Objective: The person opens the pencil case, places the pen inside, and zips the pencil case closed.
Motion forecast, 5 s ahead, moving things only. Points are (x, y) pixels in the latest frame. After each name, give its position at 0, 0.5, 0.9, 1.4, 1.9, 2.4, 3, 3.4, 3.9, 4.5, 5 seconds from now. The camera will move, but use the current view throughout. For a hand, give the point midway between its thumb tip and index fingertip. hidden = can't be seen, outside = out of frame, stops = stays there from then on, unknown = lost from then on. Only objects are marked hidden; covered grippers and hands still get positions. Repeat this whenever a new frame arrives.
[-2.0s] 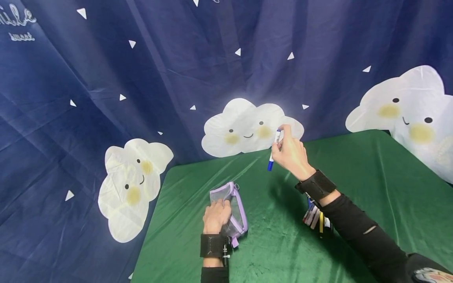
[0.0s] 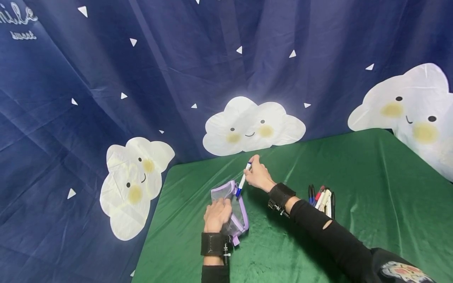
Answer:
white marker with blue cap: (243, 179) (238, 188) (237, 191) (234, 195) (233, 197) (233, 196) (233, 196) (232, 197) (227, 196) stops
right hand: (246, 167) (242, 174) (239, 180) (235, 185) (235, 188) (235, 192) (234, 195) (235, 196) (229, 207) (225, 216) (225, 216)

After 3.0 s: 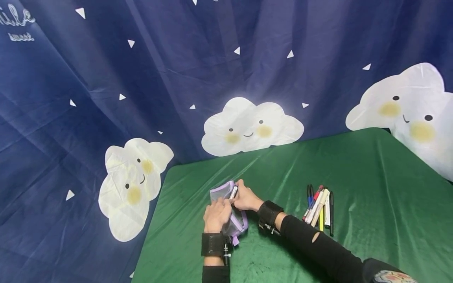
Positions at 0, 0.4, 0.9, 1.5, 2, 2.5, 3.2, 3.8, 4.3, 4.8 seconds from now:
white marker with blue cap: (232, 197) (231, 197) (226, 196) (224, 194) (224, 194) (223, 194) (223, 196) (222, 197) hidden hidden
right hand: (233, 195) (234, 196) (228, 207) (224, 217) (224, 216) (226, 214) (231, 216) (230, 217) (226, 218) (225, 224)

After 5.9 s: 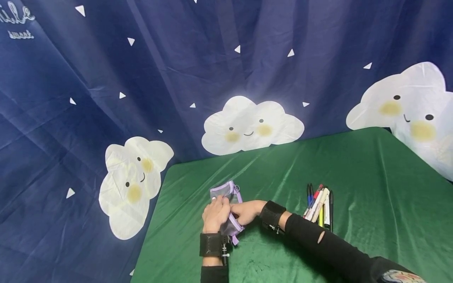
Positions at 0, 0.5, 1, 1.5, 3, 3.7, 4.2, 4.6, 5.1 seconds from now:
right hand: (229, 223) (230, 223) (229, 221) (237, 215) (277, 160) (316, 161) (326, 176) (324, 189) (324, 192)

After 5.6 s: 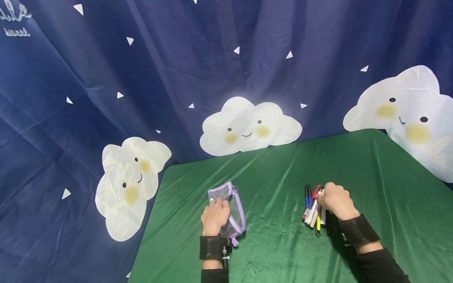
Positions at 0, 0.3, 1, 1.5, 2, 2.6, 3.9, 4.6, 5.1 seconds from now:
beige pen: (316, 210) (320, 209) (320, 190) (317, 175) (304, 165) (296, 156) (256, 167) (243, 182) (237, 195)
right hand: (324, 200) (327, 199) (324, 175) (319, 159) (310, 150) (299, 141) (259, 154) (247, 170) (242, 179)

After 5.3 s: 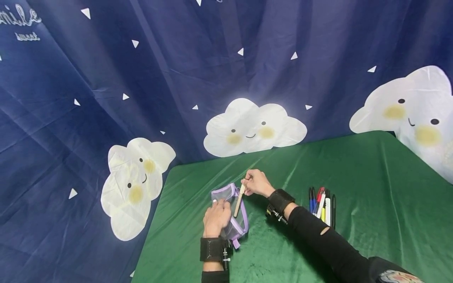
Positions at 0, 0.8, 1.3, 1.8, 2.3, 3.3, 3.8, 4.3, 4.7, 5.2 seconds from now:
beige pen: (239, 200) (238, 206) (234, 207) (232, 210) hidden hidden hidden hidden hidden hidden
right hand: (244, 184) (240, 194) (237, 199) (232, 208) (231, 214) (220, 224) unknown

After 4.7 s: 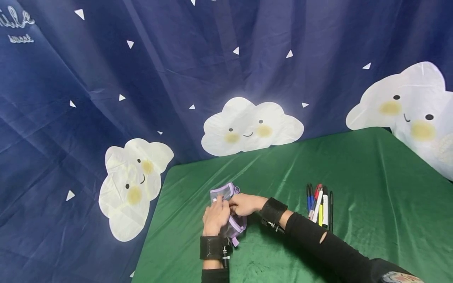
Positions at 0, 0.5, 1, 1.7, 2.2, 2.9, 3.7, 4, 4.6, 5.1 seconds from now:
thin black pen: (331, 212) (331, 212) (331, 212) (331, 212) (331, 212) (331, 212) (330, 213) (331, 212) (334, 195) (320, 180)
right hand: (233, 213) (237, 190) (251, 169) (291, 147) (313, 159) (331, 184) (337, 199) (337, 196) (338, 178) (325, 160)

